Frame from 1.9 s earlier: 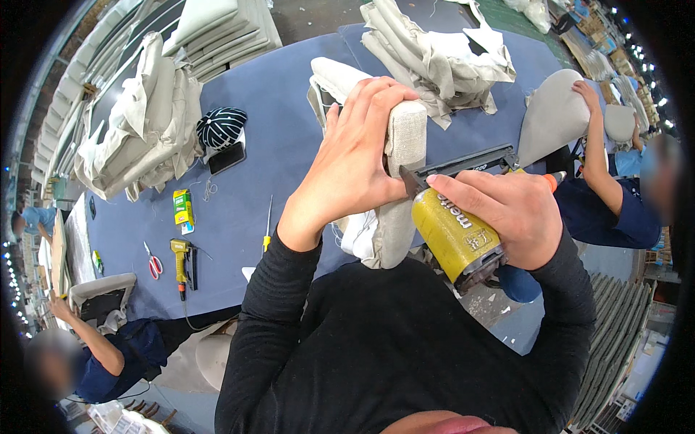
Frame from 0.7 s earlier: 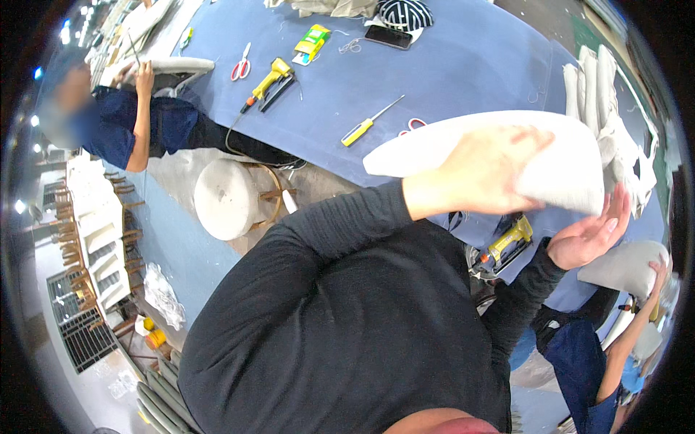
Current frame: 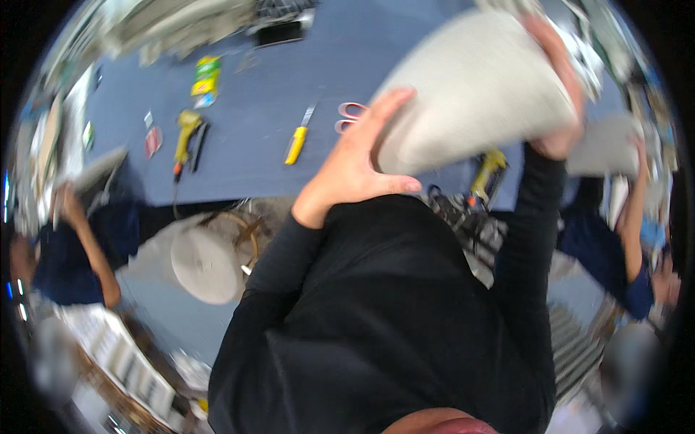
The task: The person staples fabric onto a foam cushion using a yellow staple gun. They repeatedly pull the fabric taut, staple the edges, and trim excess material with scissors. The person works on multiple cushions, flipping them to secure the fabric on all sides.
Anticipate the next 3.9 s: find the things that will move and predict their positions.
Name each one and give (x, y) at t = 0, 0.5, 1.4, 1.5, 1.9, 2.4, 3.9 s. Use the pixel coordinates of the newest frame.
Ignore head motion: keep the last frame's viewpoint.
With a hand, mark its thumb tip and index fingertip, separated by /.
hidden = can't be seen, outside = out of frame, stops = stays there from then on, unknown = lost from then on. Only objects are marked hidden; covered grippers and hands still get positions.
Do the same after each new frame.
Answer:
beige fabric-covered seat cushion: (476, 95) (358, 56) (492, 51) (496, 55) (478, 71) (497, 69) (510, 76)
thin metal pick: hidden (424, 115) hidden hidden hidden (556, 137) (547, 128)
left hand: (413, 170)/(400, 91) (343, 102)/(271, 60) (502, 87)/(519, 4) (504, 96)/(525, 12) (484, 120)/(511, 43) (541, 135)/(580, 80) (543, 147)/(587, 90)
right hand: (539, 72)/(532, 39) (468, 116)/(471, 109) (380, 131)/(384, 123) (376, 131)/(379, 119) (420, 143)/(419, 129) (583, 150)/(588, 132) (576, 137)/(580, 133)

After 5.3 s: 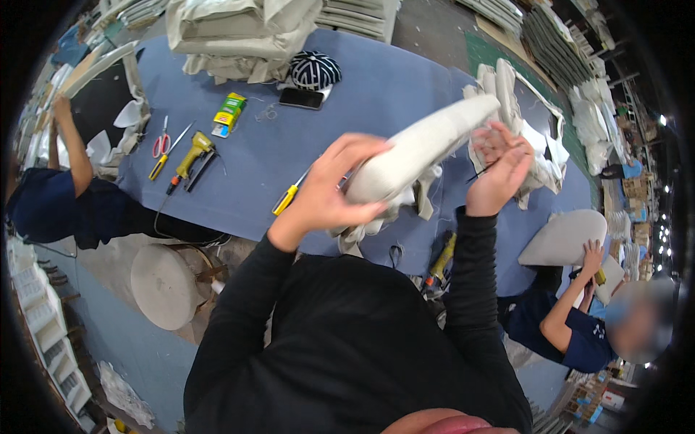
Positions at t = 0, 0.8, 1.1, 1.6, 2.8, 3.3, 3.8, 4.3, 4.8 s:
beige fabric-covered seat cushion: (418, 157) (474, 153) (477, 155) (479, 163) (481, 173) (484, 170) (482, 180) (476, 183) (474, 178)
thin metal pick: (481, 171) (524, 178) (525, 179) (526, 187) hidden hidden hidden hidden hidden
left hand: (377, 202)/(386, 145) (497, 196)/(518, 153) (499, 197)/(520, 157) (500, 206)/(523, 169) (465, 239)/(482, 202) (466, 238)/(492, 206) (474, 240)/(498, 206) (478, 228)/(503, 212) (490, 231)/(515, 200)
right hand: (521, 147)/(510, 140) (532, 195)/(532, 177) (534, 197)/(534, 180) (534, 212)/(533, 194) (518, 172)/(498, 168) (517, 174)/(497, 171) (522, 185)/(506, 181) (522, 191)/(508, 184) (523, 172)/(507, 166)

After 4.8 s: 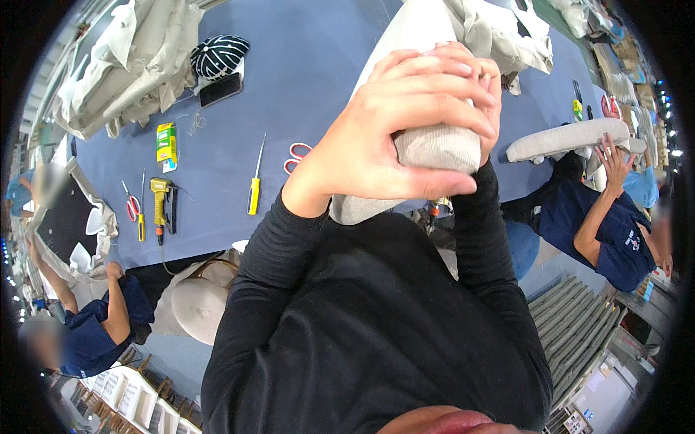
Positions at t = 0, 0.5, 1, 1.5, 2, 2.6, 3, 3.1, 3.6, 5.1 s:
beige fabric-covered seat cushion: (410, 114) (405, 88) (366, 207) (341, 133) (347, 126) (343, 127) (345, 126) (340, 131) (341, 129) (407, 101)
yellow pneumatic staple gun: (436, 197) (436, 197) (436, 197) (436, 197) (436, 197) (436, 197) (436, 197) (436, 197) (436, 197) (446, 170)
left hand: (456, 187)/(481, 133) (380, 171)/(343, 105) (273, 224)/(265, 201) (254, 166)/(254, 147) (309, 137)/(280, 124) (378, 121)/(373, 98) (316, 188)/(286, 175) (303, 187)/(275, 183) (261, 186)/(275, 182) (399, 44)/(388, 30)
right hand: (486, 76)/(459, 74) (470, 49)/(451, 38) (437, 138)/(410, 136) (444, 133)/(437, 128) (409, 118)/(428, 107) (399, 95)/(422, 89) (397, 95)/(421, 86) (398, 104)/(418, 88) (416, 183)/(420, 160) (427, 179)/(446, 158)

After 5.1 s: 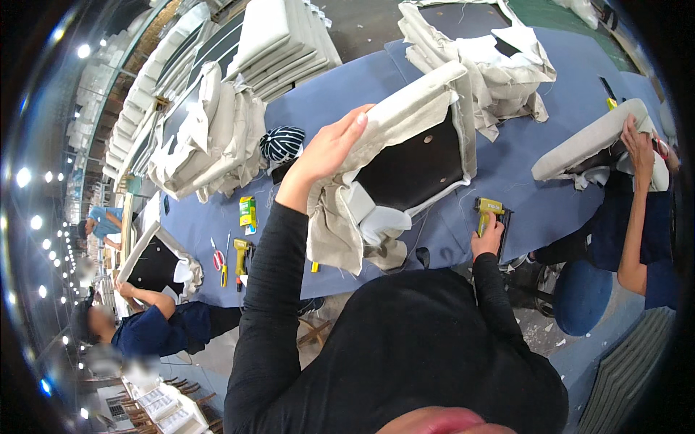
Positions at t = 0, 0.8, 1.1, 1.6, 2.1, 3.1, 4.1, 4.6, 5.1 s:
yellow pneumatic staple gun: (490, 220) (408, 179) (419, 173) (429, 162) (442, 152) (423, 160) (416, 159) (419, 167) (394, 173)
left hand: (368, 121)/(371, 109) (391, 87)/(386, 79) (389, 113)/(396, 79) (391, 132)/(417, 86) (389, 105)/(397, 84) (394, 119)/(407, 87) (374, 134)/(398, 88) (373, 140)/(394, 107) (355, 152)/(393, 108)
right hand: (476, 233)/(490, 208) (402, 189)/(406, 148) (402, 180)/(410, 151) (414, 165)/(422, 127) (419, 153)/(424, 137) (406, 171)/(412, 138) (400, 169)/(404, 138) (400, 175)/(408, 141) (385, 182)/(389, 149)

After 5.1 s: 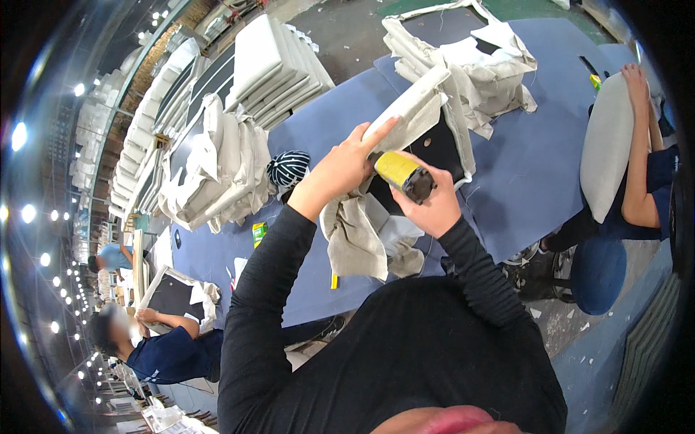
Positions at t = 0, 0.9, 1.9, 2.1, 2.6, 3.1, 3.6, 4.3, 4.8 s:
beige fabric-covered seat cushion: (396, 168) (394, 171) (391, 168) (389, 166) (368, 188) (386, 182) (388, 177) stops
yellow pneumatic staple gun: (403, 176) (396, 192) (383, 200) (392, 187) (486, 205) (472, 225) stops
yellow-handled screwdriver: (335, 281) (335, 281) (335, 281) (335, 281) (335, 281) (335, 281) (309, 252) (358, 199) (366, 204)
left hand: (363, 164)/(393, 118) (361, 170)/(382, 126) (355, 180)/(379, 125) (360, 181)/(361, 122) (341, 195)/(329, 162) (294, 191)/(299, 186) (322, 258)/(314, 252) (362, 215)/(350, 198) (368, 223)/(359, 208)
right hand: (395, 187)/(395, 156) (388, 204)/(386, 160) (380, 215)/(370, 170) (381, 204)/(377, 177) (487, 214)/(489, 193) (369, 119)/(378, 112) (379, 129)/(383, 102) (378, 134)/(377, 108) (382, 139)/(379, 113)

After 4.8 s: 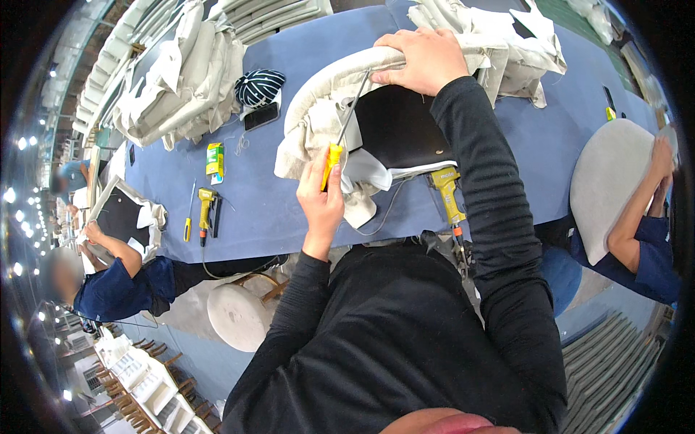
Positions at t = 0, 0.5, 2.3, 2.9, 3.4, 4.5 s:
beige fabric-covered seat cushion: (375, 125) (384, 124) (381, 124) (381, 113) (390, 132) (410, 120)
yellow-handled screwdriver: (339, 144) (352, 151) (331, 165) (380, 191) (369, 155) hidden
left hand: (336, 167)/(328, 147) (338, 162)/(347, 148) (304, 169)/(327, 186) (383, 191)/(390, 185) (369, 131)/(379, 120) (366, 127)/(357, 79)
right hand: (376, 76)/(382, 47) (382, 86)/(387, 54) (383, 97)/(387, 62) (386, 89)/(388, 54) (392, 94)/(389, 52) (434, 415)/(482, 394)

